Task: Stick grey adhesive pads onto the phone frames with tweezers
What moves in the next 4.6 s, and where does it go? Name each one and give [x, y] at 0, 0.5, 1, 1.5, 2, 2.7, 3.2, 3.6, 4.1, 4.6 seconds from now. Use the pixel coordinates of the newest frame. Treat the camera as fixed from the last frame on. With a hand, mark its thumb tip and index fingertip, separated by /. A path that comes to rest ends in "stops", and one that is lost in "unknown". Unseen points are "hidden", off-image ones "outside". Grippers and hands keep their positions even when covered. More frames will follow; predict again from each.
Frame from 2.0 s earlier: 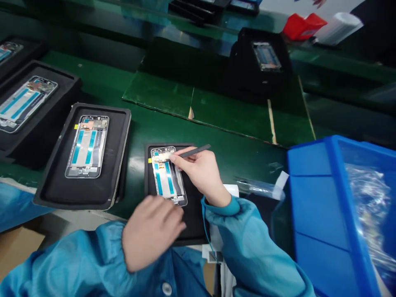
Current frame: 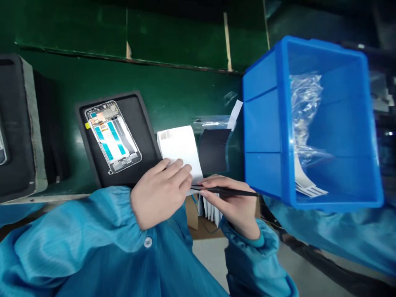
black tweezers: [224, 191] [219, 200] [220, 199] [232, 200] [221, 188] [149, 123] [122, 107] [124, 108] [125, 108] [128, 110]
white backing sheet: [181, 157] [180, 158] [180, 159] [182, 159] [159, 123] stops
small grey adhesive pad: hidden [187, 194] [187, 194] [191, 198] [166, 189] [120, 140] [98, 125] [100, 125] [100, 125] [106, 127]
left hand: [181, 182]/[186, 174] [181, 182]/[188, 175] [181, 182]/[188, 175] [181, 181]/[188, 175] [163, 186]/[163, 191] [102, 156]/[96, 141] [106, 146]/[91, 125] [106, 146]/[92, 125] [107, 147]/[94, 127] [108, 146]/[105, 125]
right hand: [198, 190]/[201, 186] [196, 198]/[196, 194] [196, 197]/[197, 193] [204, 198]/[209, 196] [187, 188]/[195, 183] [124, 134]/[130, 130] [101, 117]/[109, 117] [103, 118]/[110, 117] [104, 118]/[111, 118] [107, 119]/[114, 118]

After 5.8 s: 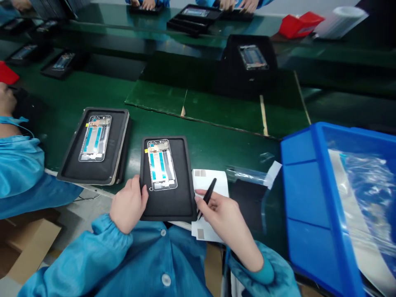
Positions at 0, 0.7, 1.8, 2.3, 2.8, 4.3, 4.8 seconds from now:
black tweezers: [207, 198] [150, 174] [176, 139] [217, 117] [251, 98] hidden hidden
black tray with phone frame: [167, 178] [91, 138] [93, 118] stops
black tray with phone frame: [251, 59] [251, 59] [251, 59] [251, 59] [244, 59] [185, 94] [174, 85]
stack of black trays with phone frames: hidden hidden hidden hidden [232, 87] [184, 113] [173, 109]
left hand: [142, 185]/[140, 176] [65, 150]/[65, 138] [109, 151]/[109, 140] [226, 78]/[219, 77] [214, 81]/[209, 79] unknown
right hand: [196, 195]/[195, 194] [137, 182]/[135, 169] [165, 140]/[159, 142] unknown

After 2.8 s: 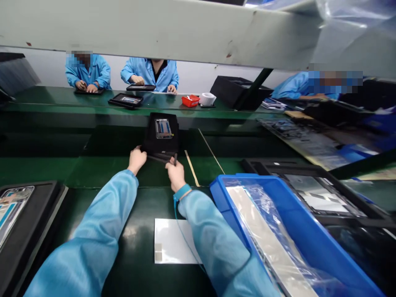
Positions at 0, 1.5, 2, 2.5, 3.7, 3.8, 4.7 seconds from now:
black tweezers: [174, 160] hidden hidden hidden outside outside outside
black tray with phone frame: [163, 132] [127, 163] [114, 161] [97, 209] [97, 296] stops
stack of black trays with phone frames: [162, 150] [130, 181] [117, 183] hidden [112, 170] stops
white backing sheet: [176, 241] [176, 241] [176, 241] [176, 241] [187, 252] [189, 253] [177, 264]
right hand: [166, 161]/[168, 157] [157, 153]/[151, 162] unknown

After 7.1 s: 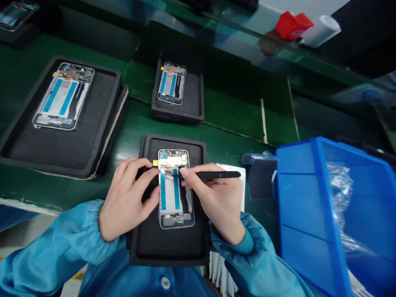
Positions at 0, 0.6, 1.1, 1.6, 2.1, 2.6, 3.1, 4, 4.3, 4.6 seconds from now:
black tweezers: [207, 175] [205, 173] [205, 174] [205, 175] [241, 196] [287, 231] [309, 236] outside [391, 263] [385, 255]
black adhesive sheet on clear film: [261, 176] [261, 176] [261, 176] [261, 176] [261, 176] [261, 176] [264, 177] [274, 200] [269, 198] [261, 192]
left hand: [156, 184]/[159, 171] [155, 185]/[159, 171] [155, 185]/[159, 171] [160, 188]/[168, 169] [162, 190]/[172, 173] [165, 199]/[175, 180] [278, 173]/[274, 152] [322, 210]/[319, 209] [315, 207]/[315, 206] [303, 199]/[300, 198]
right hand: [180, 168]/[185, 172] [180, 167]/[184, 170] [180, 167]/[183, 170] [179, 168]/[183, 171] [207, 183]/[212, 185] [266, 217]/[264, 213] [287, 219]/[286, 218] [359, 236]/[376, 241] [352, 232]/[365, 237] [356, 230]/[367, 235]

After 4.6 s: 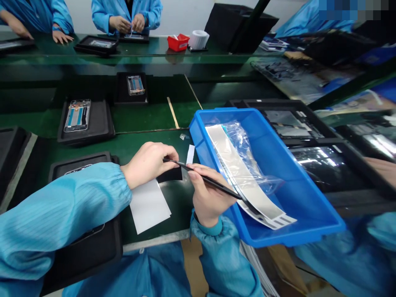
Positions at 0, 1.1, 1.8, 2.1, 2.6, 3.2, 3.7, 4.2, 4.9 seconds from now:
black tweezers: [205, 178] [88, 167] [88, 167] [89, 168] [93, 166] [131, 201] [127, 207] [172, 200] [200, 178]
black tray with phone frame: [83, 219] [83, 219] [83, 219] [83, 219] [83, 219] [100, 207] [91, 195] outside outside
black adhesive sheet on clear film: [170, 170] [169, 162] stops
small black adhesive strip: hidden [70, 181] [70, 181] [70, 181] [78, 180] hidden hidden hidden hidden
left hand: [176, 163]/[174, 163] [66, 194]/[72, 180] [66, 194]/[71, 181] [66, 194]/[71, 181] [68, 197]/[77, 180] [54, 212]/[55, 198] [21, 202]/[24, 185] outside [170, 153]/[169, 138]
right hand: [191, 169]/[194, 170] [69, 170]/[80, 173] [70, 171]/[79, 174] [71, 172]/[79, 175] [76, 168]/[83, 169] [114, 201]/[121, 201] [106, 207]/[114, 202] [155, 198]/[158, 192] [182, 175]/[185, 171]

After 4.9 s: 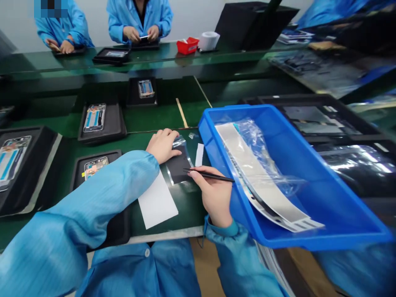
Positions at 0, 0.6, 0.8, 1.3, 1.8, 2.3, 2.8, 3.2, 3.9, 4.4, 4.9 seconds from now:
black tweezers: [209, 175] [218, 173] [216, 174] [216, 175] [214, 162] [115, 158] [107, 156] [107, 157] [107, 157] [105, 158] [172, 178]
black adhesive sheet on clear film: [178, 163] [180, 175] [181, 176] [181, 177] [177, 177] [173, 169] stops
small black adhesive strip: hidden hidden hidden hidden [186, 157] [94, 168] [92, 168] [92, 168] [91, 169] [91, 168] hidden
left hand: [180, 151]/[178, 137] [186, 158]/[186, 159] [188, 160]/[186, 162] [188, 161]/[184, 163] [173, 152]/[169, 142] [87, 180]/[89, 170] [90, 180]/[92, 169] [89, 179]/[91, 169] [90, 180]/[91, 169] [91, 181]/[95, 169] [66, 174]/[69, 162]
right hand: [191, 171]/[194, 168] [199, 164]/[203, 164] [197, 166]/[202, 163] [196, 166]/[200, 165] [194, 154]/[198, 155] [97, 160]/[104, 163] [92, 160]/[99, 163] [91, 161]/[98, 163] [91, 161]/[97, 164] [91, 162]/[96, 164] [158, 177]/[163, 175]

